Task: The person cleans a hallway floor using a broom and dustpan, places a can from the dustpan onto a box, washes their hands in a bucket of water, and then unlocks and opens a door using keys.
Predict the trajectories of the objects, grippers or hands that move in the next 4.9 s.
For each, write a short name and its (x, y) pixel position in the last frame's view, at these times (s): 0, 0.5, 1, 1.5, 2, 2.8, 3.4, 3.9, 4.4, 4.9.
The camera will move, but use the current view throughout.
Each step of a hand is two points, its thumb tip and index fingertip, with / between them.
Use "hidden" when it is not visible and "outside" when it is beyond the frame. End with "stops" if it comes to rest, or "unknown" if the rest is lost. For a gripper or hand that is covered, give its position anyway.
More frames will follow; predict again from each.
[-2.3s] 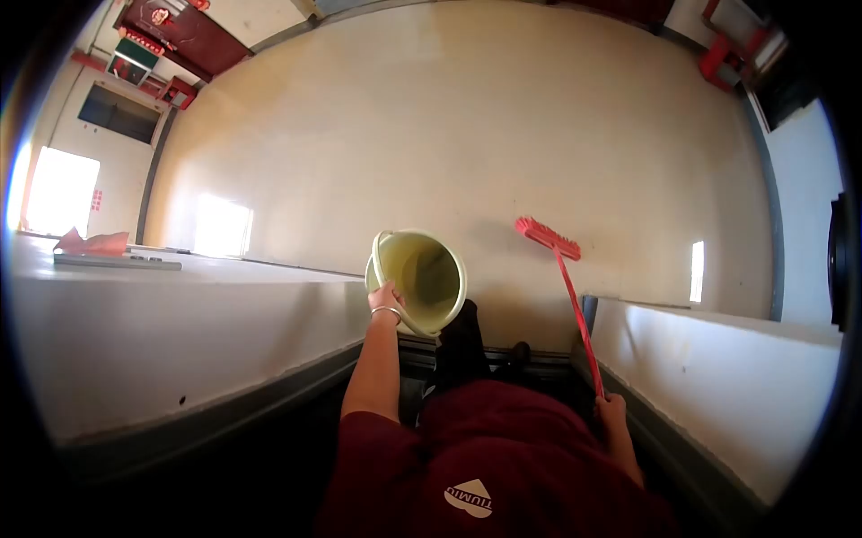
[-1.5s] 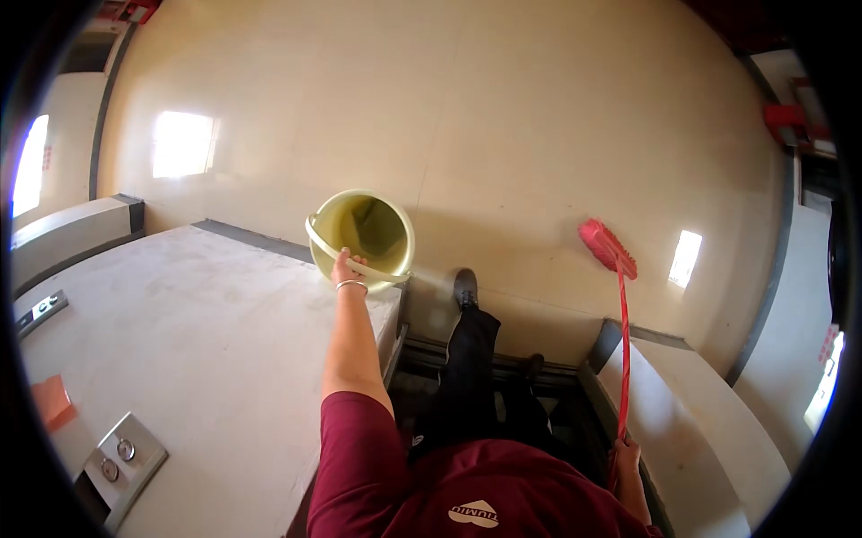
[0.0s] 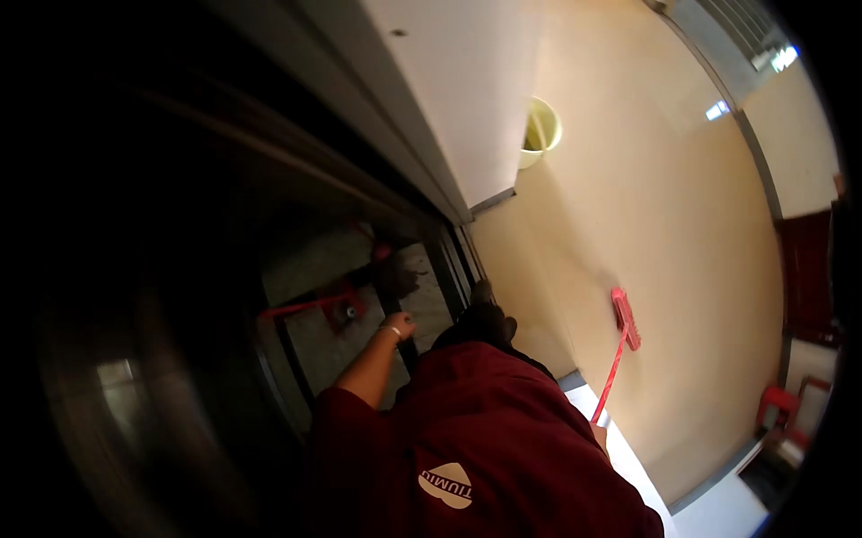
red broom: (618, 352) (574, 353) (482, 329) (448, 323) (299, 258) (311, 265) (444, 389) (668, 442) (687, 432) (663, 409)
red long-handled dustpan: (339, 307) (339, 307) (335, 300) (326, 262) (329, 286) (304, 343) (307, 309) (355, 296) (471, 250) (573, 216)
string mop with red handle: (384, 253) (384, 253) (384, 253) (384, 253) (384, 253) (384, 253) (540, 268) (672, 395) (680, 421) (651, 400)
left hand: (414, 325)/(408, 317) (314, 339)/(317, 342) (276, 290)/(281, 293) (292, 257)/(293, 261) (268, 299)/(271, 300) (245, 341)/(249, 344) (288, 309)/(291, 311) (342, 311)/(341, 313) (484, 284)/(477, 286) (606, 211)/(598, 212)
right hand: (586, 422)/(583, 426) (579, 397)/(575, 405) (482, 376)/(481, 378) (438, 357)/(443, 356) (295, 259)/(310, 251) (265, 250)/(267, 236) (466, 341)/(477, 339) (711, 438)/(709, 444) (709, 437)/(706, 440) (688, 407)/(689, 410)

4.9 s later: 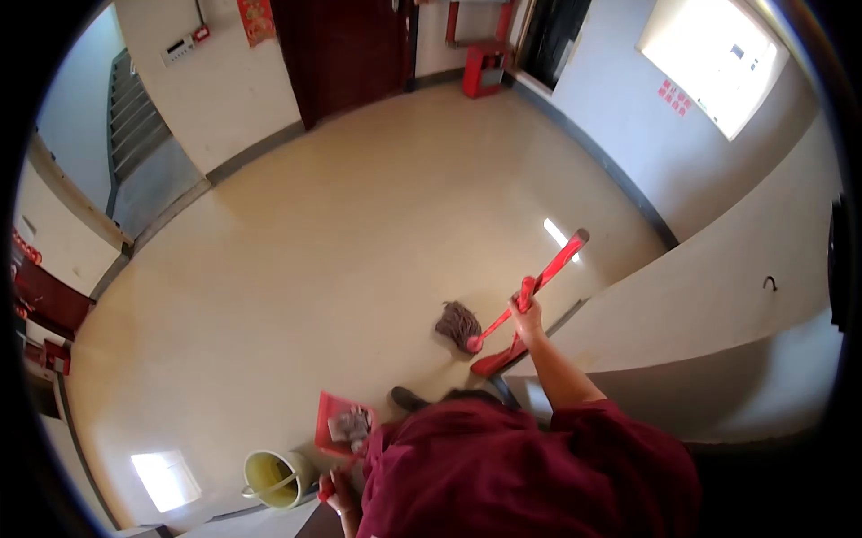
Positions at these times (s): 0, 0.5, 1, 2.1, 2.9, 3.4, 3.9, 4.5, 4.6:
red broom: (517, 344) (484, 289) (360, 133) (202, 133) (206, 98) (188, 76) (218, 94) (197, 113) (191, 113)
red long-handled dustpan: (345, 428) (250, 322) (200, 256) (136, 203) (133, 190) (128, 173) (118, 158) (119, 176) (119, 182)
string mop with red handle: (509, 313) (488, 278) (373, 141) (226, 140) (220, 97) (193, 72) (227, 97) (209, 116) (204, 114)
left hand: (334, 469)/(337, 475) (255, 389)/(258, 393) (237, 336)/(240, 341) (156, 285)/(159, 287) (127, 249)/(128, 251) (121, 223)/(123, 226) (114, 206)/(115, 208) (118, 223)/(121, 225) (121, 229)/(124, 231)
right hand: (511, 304)/(514, 301) (478, 253)/(481, 252) (338, 109)/(341, 108) (203, 115)/(203, 114) (212, 69)/(215, 69) (193, 45)/(196, 44) (218, 72)/(224, 73) (194, 104)/(196, 104) (187, 106)/(189, 106)

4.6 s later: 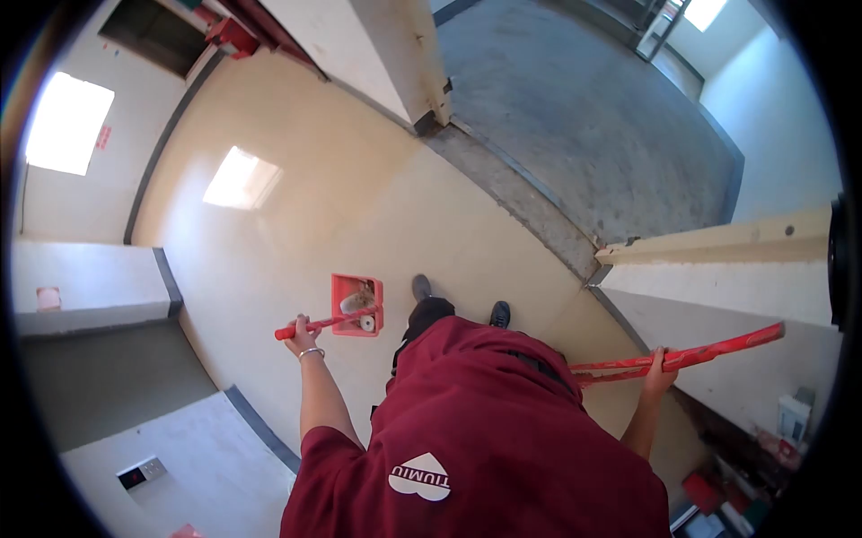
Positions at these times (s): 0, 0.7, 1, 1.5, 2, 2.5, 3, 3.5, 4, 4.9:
red broom: (622, 377) (427, 261) (316, 181) (315, 116) (331, 109) (367, 88) (358, 87) (324, 94) (402, 101) (341, 171)
red long-handled dustpan: (356, 307) (337, 287) (315, 276) (290, 273) (292, 212) (332, 162) stops
string mop with red handle: (636, 362) (427, 244) (318, 163) (318, 105) (327, 108) (362, 89) (357, 86) (349, 107) (267, 109) (146, 268)
left hand: (301, 315)/(304, 319) (278, 308)/(281, 310) (259, 302)/(261, 303) (229, 279)/(232, 281) (248, 197)/(248, 200) (299, 132)/(298, 136) (306, 143)/(300, 143) (360, 128)/(366, 118) (242, 107)/(249, 118) (106, 299)/(118, 300)
right hand: (662, 349)/(662, 351) (508, 191)/(509, 196) (339, 99)/(348, 99) (324, 90)/(328, 88) (342, 89)/(346, 87) (373, 78)/(376, 77) (361, 83)/(364, 82) (328, 99)/(329, 90) (412, 98)/(418, 97) (366, 184)/(369, 183)

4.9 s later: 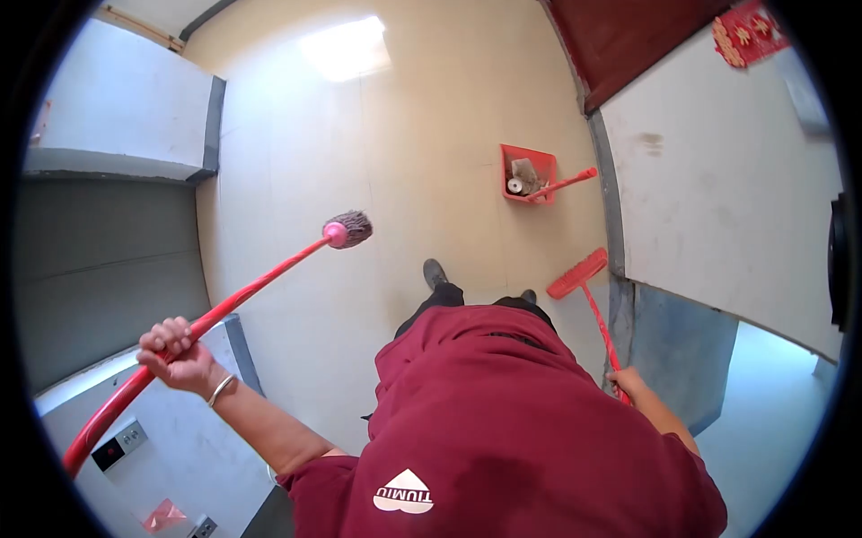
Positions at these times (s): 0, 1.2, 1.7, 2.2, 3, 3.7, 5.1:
red broom: (597, 312) (484, 38) outside outside outside outside outside
string mop with red handle: (256, 285) (201, 96) (210, 43) outside outside outside outside
left hand: (137, 359)/(166, 354) (173, 74)/(178, 83) (222, 39)/(222, 42) outside outside unknown
right hand: (612, 379)/(614, 382) (517, 88)/(523, 97) (470, 21)/(469, 24) outside outside outside outside

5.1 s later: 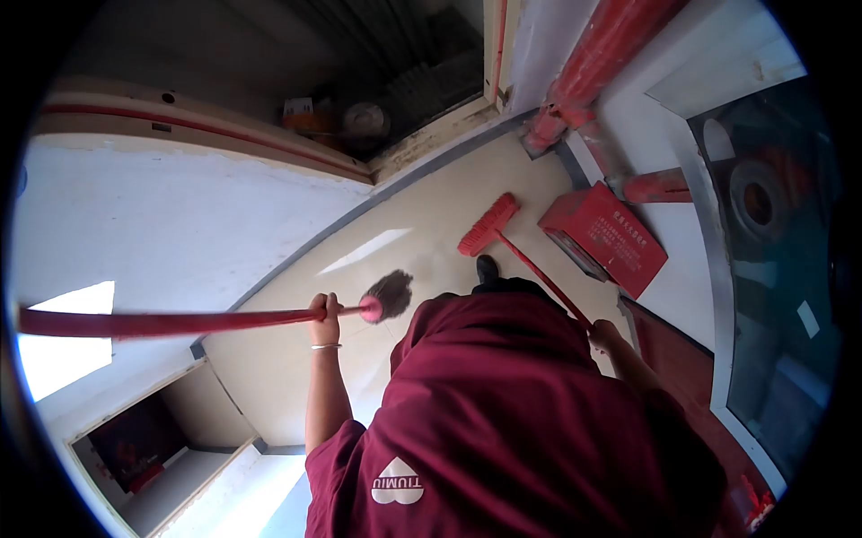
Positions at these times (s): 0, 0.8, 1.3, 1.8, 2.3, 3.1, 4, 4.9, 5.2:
red broom: (528, 262) (504, 247) (429, 302) (395, 284) (356, 293) (443, 442) (294, 330) (352, 355) (364, 307)
string mop with red handle: (290, 317) (271, 346) (253, 349) (262, 367) (264, 377) (264, 426) (249, 428) (237, 373) (237, 371)
left hand: (333, 294)/(334, 308) (290, 331)/(290, 338) (286, 346)/(286, 351) (281, 352)/(282, 355) (281, 364)/(283, 366) (279, 415)/(282, 418) (254, 417)/(256, 419) (252, 368)/(252, 371) (252, 364)/(252, 367)
right hand: (588, 338)/(593, 338) (500, 320)/(502, 308) (445, 386)/(457, 366) (405, 342)/(415, 321) (380, 345)/(387, 332) (470, 506)/(477, 493) (332, 367)/(331, 356) (373, 423)/(379, 414) (392, 355)/(398, 348)

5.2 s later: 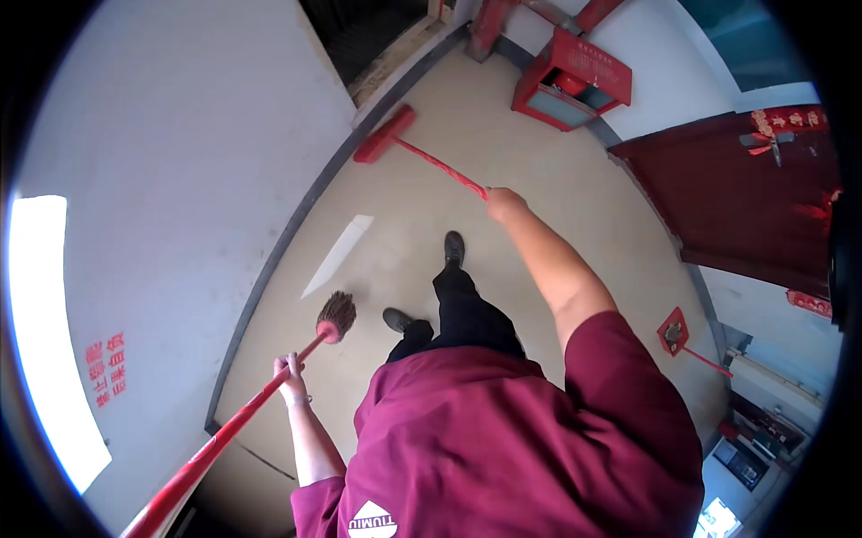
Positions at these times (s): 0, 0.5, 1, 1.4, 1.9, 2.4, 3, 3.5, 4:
red broom: (431, 160) (599, 258) (603, 262) (601, 244) (605, 236) (596, 247) (589, 263) (596, 259) (574, 21)
string mop with red handle: (273, 385) (284, 275) (349, 141) (332, 105) (324, 83) (327, 67) (330, 78) stops
left hand: (293, 355)/(293, 361) (325, 240)/(321, 248) (361, 119)/(353, 120) (337, 81)/(331, 84) (323, 55)/(321, 62) (328, 39)/(322, 45) (324, 133)/(309, 128) (317, 150)/(322, 160) (367, 137)/(364, 146)
right hand: (491, 196)/(490, 193) (664, 323)/(661, 315) (651, 334)/(648, 329) (649, 316)/(644, 313) (639, 312)/(635, 308) (604, 334)/(606, 329) (584, 347)/(586, 349) (603, 341)/(605, 345) (607, 273)/(596, 280)

